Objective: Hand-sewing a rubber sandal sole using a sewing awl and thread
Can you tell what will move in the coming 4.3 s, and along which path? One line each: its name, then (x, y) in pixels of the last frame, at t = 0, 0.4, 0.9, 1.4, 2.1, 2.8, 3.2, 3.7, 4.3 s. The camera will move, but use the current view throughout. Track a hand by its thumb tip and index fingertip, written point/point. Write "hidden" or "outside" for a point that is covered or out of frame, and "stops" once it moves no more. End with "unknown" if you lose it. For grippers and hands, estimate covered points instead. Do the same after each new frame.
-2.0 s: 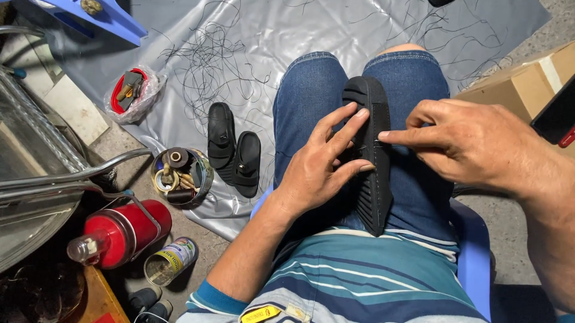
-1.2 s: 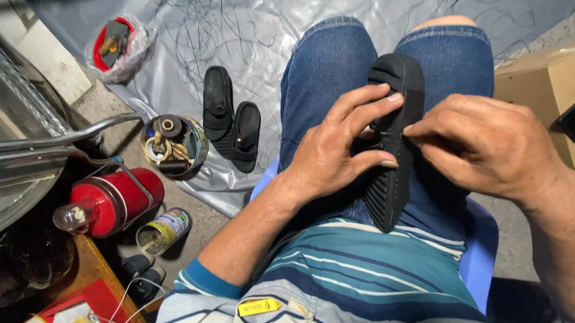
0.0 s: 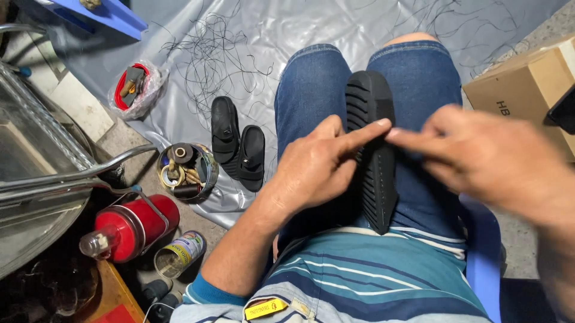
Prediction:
sewing awl: (395, 141) (438, 131) (426, 147) (425, 145) (424, 143) (389, 138) (392, 139) (389, 137) (387, 135)
black stitching thread: hidden (410, 135) (390, 144) (390, 172) hidden hidden hidden hidden hidden
left hand: (353, 159)/(385, 123) (390, 161)/(394, 133) (380, 167)/(381, 156) (356, 175)/(366, 157) (354, 174)/(361, 127) (321, 136)/(315, 100) (370, 165)/(362, 105) (376, 164)/(368, 107) (367, 160)/(353, 103)
right hand: (432, 156)/(403, 130) (462, 151)/(429, 124) (406, 144)/(408, 140) (556, 71)/(568, 44) (399, 134)/(400, 129) (425, 145)/(388, 134) (429, 141)/(387, 133) (413, 154)/(390, 133) (396, 140)/(383, 128)

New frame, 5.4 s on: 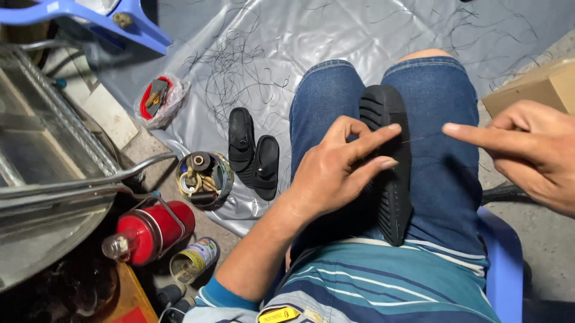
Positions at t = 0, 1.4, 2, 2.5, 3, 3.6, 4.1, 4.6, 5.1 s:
sewing awl: (458, 135) hidden (452, 131) (416, 139) (411, 140) (408, 139) (408, 139) (404, 139) (466, 126)
black stitching thread: (424, 137) (403, 151) hidden hidden hidden hidden hidden hidden (431, 130)
left hand: (389, 167)/(397, 129) (365, 168)/(368, 140) (369, 166)/(385, 133) (291, 127)/(282, 121) (392, 164)/(385, 107) (396, 165)/(387, 109) (347, 183)/(350, 180) (369, 154)/(380, 127) (404, 160)/(407, 118)
right hand: (502, 151)/(450, 128) (439, 149)/(441, 118) (418, 129)/(417, 124) (454, 149)/(415, 133) (439, 146)/(402, 134) (418, 141)/(405, 135) (422, 144)/(405, 134) (416, 150)/(402, 135) (500, 144)/(455, 116)

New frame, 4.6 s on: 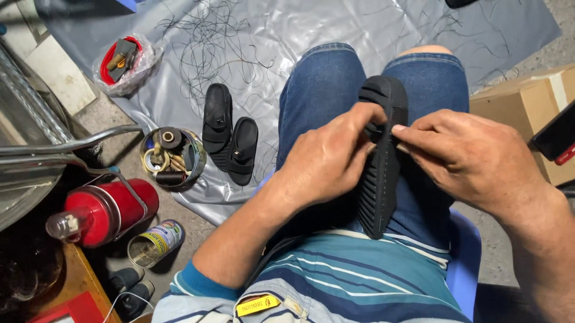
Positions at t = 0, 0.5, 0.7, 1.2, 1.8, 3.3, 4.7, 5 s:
black rubber sandal with ribbed sole: (381, 156) (388, 168) (391, 162) (390, 162) (384, 159) (387, 161) (384, 158) (382, 161)
sewing awl: (399, 135) (457, 129) (486, 159) (429, 144) (549, 115) (402, 133) stops
black stitching thread: hidden (426, 129) (427, 146) (400, 135) (404, 163) hidden hidden hidden
left hand: (366, 148)/(380, 121) (399, 156)/(407, 115) (401, 146)/(408, 133) (387, 166)/(392, 156) (359, 157)/(369, 127) (366, 149)/(375, 104) (391, 152)/(389, 97) (374, 153)/(373, 112)
right hand: (409, 148)/(398, 132) (485, 149)/(450, 118) (455, 166)/(442, 118) (407, 148)/(413, 132) (517, 100)/(525, 67) (435, 143)/(398, 126) (412, 129)/(403, 123) (411, 135)/(404, 125)

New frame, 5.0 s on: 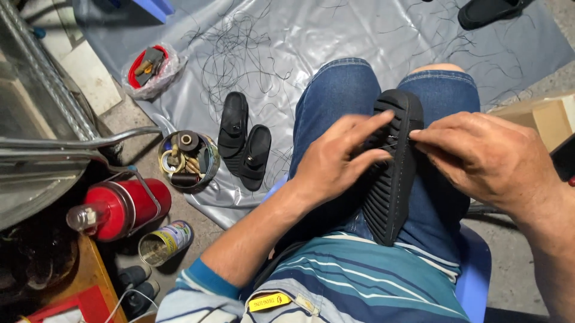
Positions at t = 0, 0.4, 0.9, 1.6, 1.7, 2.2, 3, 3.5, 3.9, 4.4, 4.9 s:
black rubber sandal with ribbed sole: (394, 167) (390, 163) (396, 165) (402, 172) (402, 172) (401, 170) (418, 169) (391, 170) (389, 168) (399, 167) (394, 161)
sewing awl: (415, 141) (409, 139) (404, 139) (495, 165) (473, 154) (445, 165) (444, 135) (457, 141) (413, 134) stops
black stitching thread: hidden (381, 166) (389, 137) (439, 158) (429, 148) (413, 155) (368, 158) (411, 138) hidden hidden hidden
left hand: (387, 159)/(387, 120) (373, 176)/(378, 172) (382, 156)/(399, 131) (414, 150)/(419, 137) (415, 147)/(419, 135) (402, 174)/(404, 164) (381, 181)/(395, 164) (345, 143)/(361, 127) (348, 129)/(350, 100) (397, 155)/(401, 106) (399, 153)/(402, 106)
right hand: (423, 143)/(416, 133) (426, 151)/(407, 136) (424, 156)/(407, 137) (463, 173)/(456, 113) (445, 165)/(445, 115) (426, 163)/(427, 163) (427, 123)/(426, 119) (434, 147)/(431, 124) (448, 146)/(413, 129) (440, 151)/(414, 128) (433, 139)/(417, 129)

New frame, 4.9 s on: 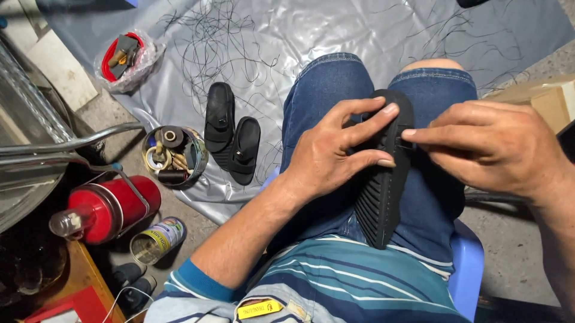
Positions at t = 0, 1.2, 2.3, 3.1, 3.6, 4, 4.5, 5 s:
black rubber sandal with ribbed sole: (385, 170) (388, 166) (391, 170) (399, 170) (393, 173) (397, 174) (397, 174) (390, 172)
sewing awl: (408, 141) (413, 140) (471, 118) (444, 152) (552, 130) (454, 127) (469, 136) (410, 132)
black stitching thread: hidden hidden (435, 125) (414, 157) (413, 145) (447, 118) (412, 130) hidden
left hand: (390, 162)/(393, 112) (368, 163)/(414, 113) (376, 152)/(407, 120) (396, 171)/(401, 162) (371, 168)/(383, 140) (354, 210)/(381, 200) (340, 141)/(357, 123) (361, 141)/(370, 103)
right hand: (426, 144)/(410, 135) (423, 146)/(413, 132) (510, 143)/(470, 111) (428, 150)/(428, 144) (512, 112)/(521, 79) (421, 127)/(420, 120) (431, 140)/(422, 119) (449, 141)/(410, 125)

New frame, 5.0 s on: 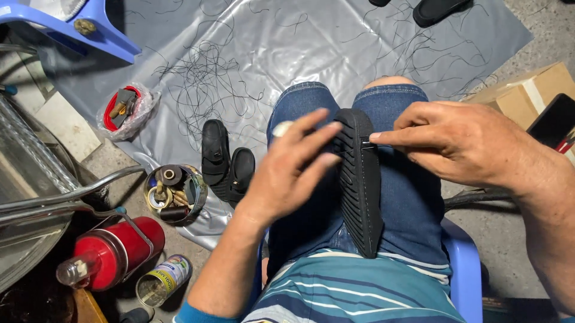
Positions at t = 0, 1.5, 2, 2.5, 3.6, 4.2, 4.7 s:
black rubber sandal with ribbed sole: (360, 181) (354, 173) (360, 176) (368, 179) (379, 186) (372, 184) (373, 184)
sewing awl: (376, 144) (370, 142) (370, 144) (423, 126) hidden hidden (417, 136)
black stitching thread: hidden (333, 166) (344, 145) (395, 132) (373, 169) (382, 178) hidden
left hand: (330, 156)/(333, 123) (326, 173)/(328, 163) (340, 155)/(341, 133) (359, 159)/(369, 124) (368, 165)/(371, 159) (364, 181)/(368, 175) (338, 204)/(356, 205)
right hand: (411, 148)/(373, 138) (385, 152)/(370, 136) (387, 154)/(372, 140) (462, 132)/(417, 117) (379, 187)/(385, 180) (426, 138)/(428, 148) (388, 139)/(383, 131)

